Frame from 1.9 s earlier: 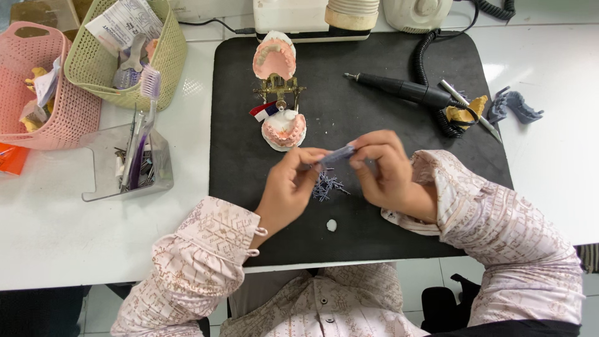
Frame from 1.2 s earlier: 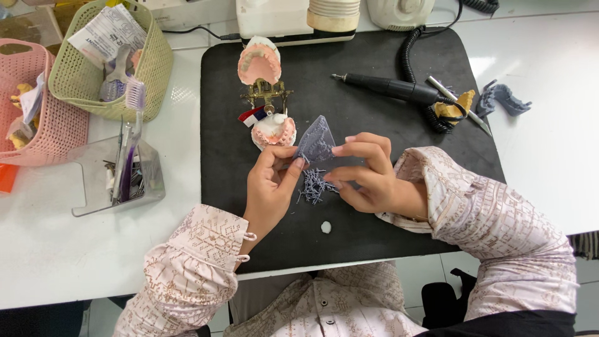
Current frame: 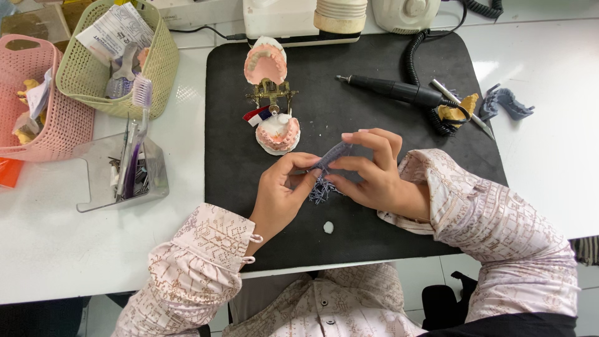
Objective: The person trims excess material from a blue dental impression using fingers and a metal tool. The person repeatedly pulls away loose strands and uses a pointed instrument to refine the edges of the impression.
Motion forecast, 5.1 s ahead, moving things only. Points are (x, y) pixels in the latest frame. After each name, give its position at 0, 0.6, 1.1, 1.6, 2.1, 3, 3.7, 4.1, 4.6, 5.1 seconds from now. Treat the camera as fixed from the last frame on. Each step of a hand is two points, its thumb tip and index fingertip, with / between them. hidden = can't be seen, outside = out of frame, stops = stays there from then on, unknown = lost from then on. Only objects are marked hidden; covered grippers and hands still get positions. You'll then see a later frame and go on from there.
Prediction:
left hand: (317, 174)/(317, 164) (319, 175)/(318, 169) (321, 177)/(319, 169) (324, 179)/(322, 169) (326, 182)/(323, 176) (311, 167)/(313, 161) (322, 172)/(322, 163) (321, 178)/(320, 169) (302, 162)/(300, 154) (303, 158)/(303, 151)
right hand: (325, 179)/(335, 166) (335, 170)/(338, 163) (334, 168)/(335, 164) (332, 173)/(336, 167) (344, 158)/(351, 158) (329, 180)/(331, 168) (332, 166)/(335, 159) (337, 167)/(341, 162) (330, 183)/(336, 175) (332, 184)/(328, 180)

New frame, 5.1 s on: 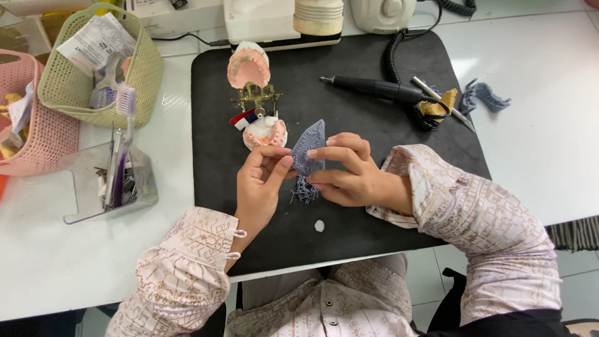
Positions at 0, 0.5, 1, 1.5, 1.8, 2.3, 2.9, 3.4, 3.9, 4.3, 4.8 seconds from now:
blue triangular dental impression piece: (308, 148) (311, 173) (317, 170) (315, 170) (305, 154) (293, 155) (290, 155) (304, 171) (285, 153) (287, 165) (290, 170)
black rotary handpiece with coiled cord: (376, 89) (376, 89) (376, 89) (376, 89) (376, 89) (379, 93) (364, 101) (371, 102) stops
left hand: (287, 159)/(288, 152) (297, 172)/(302, 165) (288, 166)/(283, 165) (304, 180)/(297, 157) (292, 168)/(287, 139) (287, 174)/(284, 148) (285, 170)/(277, 147) (300, 181)/(300, 169) (276, 164)/(275, 140) (277, 169)/(282, 137) (286, 177)/(290, 156)
right hand: (317, 184)/(313, 179) (314, 173)/(320, 165) (317, 170)/(321, 156) (316, 168)/(322, 153) (431, 70)/(433, 70) (451, 110)/(442, 105) (394, 107)/(389, 108) (314, 178)/(317, 164) (424, 77)/(424, 75) (433, 97)/(431, 85) (438, 86)/(432, 78)

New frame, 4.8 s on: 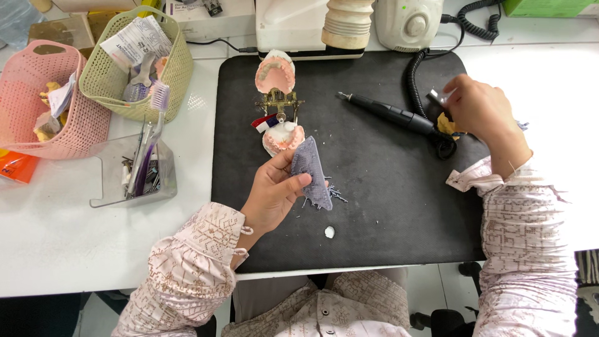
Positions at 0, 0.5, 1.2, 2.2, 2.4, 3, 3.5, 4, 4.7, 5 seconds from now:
blue triangular dental impression piece: (310, 170) (315, 169) (329, 192) (319, 186) (320, 184) (321, 187) (321, 189) (323, 188) stops
silver metal craft knife: (461, 117) (502, 56) (400, 176) (392, 164) (394, 167) (396, 172) (391, 172) (389, 169) (391, 209) (402, 183)
left hand: (306, 177)/(311, 157) (312, 176)/(309, 155) (328, 202)/(316, 189) (321, 195)/(319, 177) (321, 194)/(320, 177) (323, 194)/(322, 180) (324, 195)/(323, 183) (324, 195)/(321, 184) (325, 196)/(320, 181) (327, 194)/(321, 178)
right hand: (456, 103)/(450, 94) (513, 60)/(510, 52) (391, 190)/(397, 177) (386, 181)/(395, 167) (387, 181)/(398, 168) (389, 184)/(399, 173) (385, 183)/(394, 172) (382, 181)/(389, 170) (377, 205)/(384, 205) (394, 192)/(403, 178)

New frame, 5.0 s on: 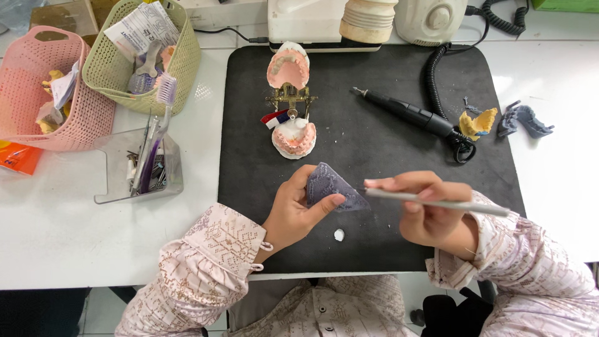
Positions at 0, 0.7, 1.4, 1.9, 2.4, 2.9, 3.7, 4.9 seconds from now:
blue triangular dental impression piece: (333, 189) (341, 199) (343, 207) (343, 209) (344, 212) (343, 214) (345, 215) (341, 226)
silver metal craft knife: (431, 201) (411, 197) (413, 207) (414, 206) (415, 204) (419, 194) (424, 192) (417, 182)
left hand: (338, 199)/(332, 182) (340, 198)/(346, 188) (340, 207)/(349, 201) (342, 206)/(350, 199) (344, 207)/(350, 202) (347, 208)/(350, 203) (349, 205)/(353, 202) (350, 218)/(352, 214)
right hand: (411, 201)/(422, 187) (386, 199)/(386, 187) (391, 208)/(389, 200) (390, 206)/(388, 199) (388, 204)/(388, 197) (389, 196)/(391, 190) stops

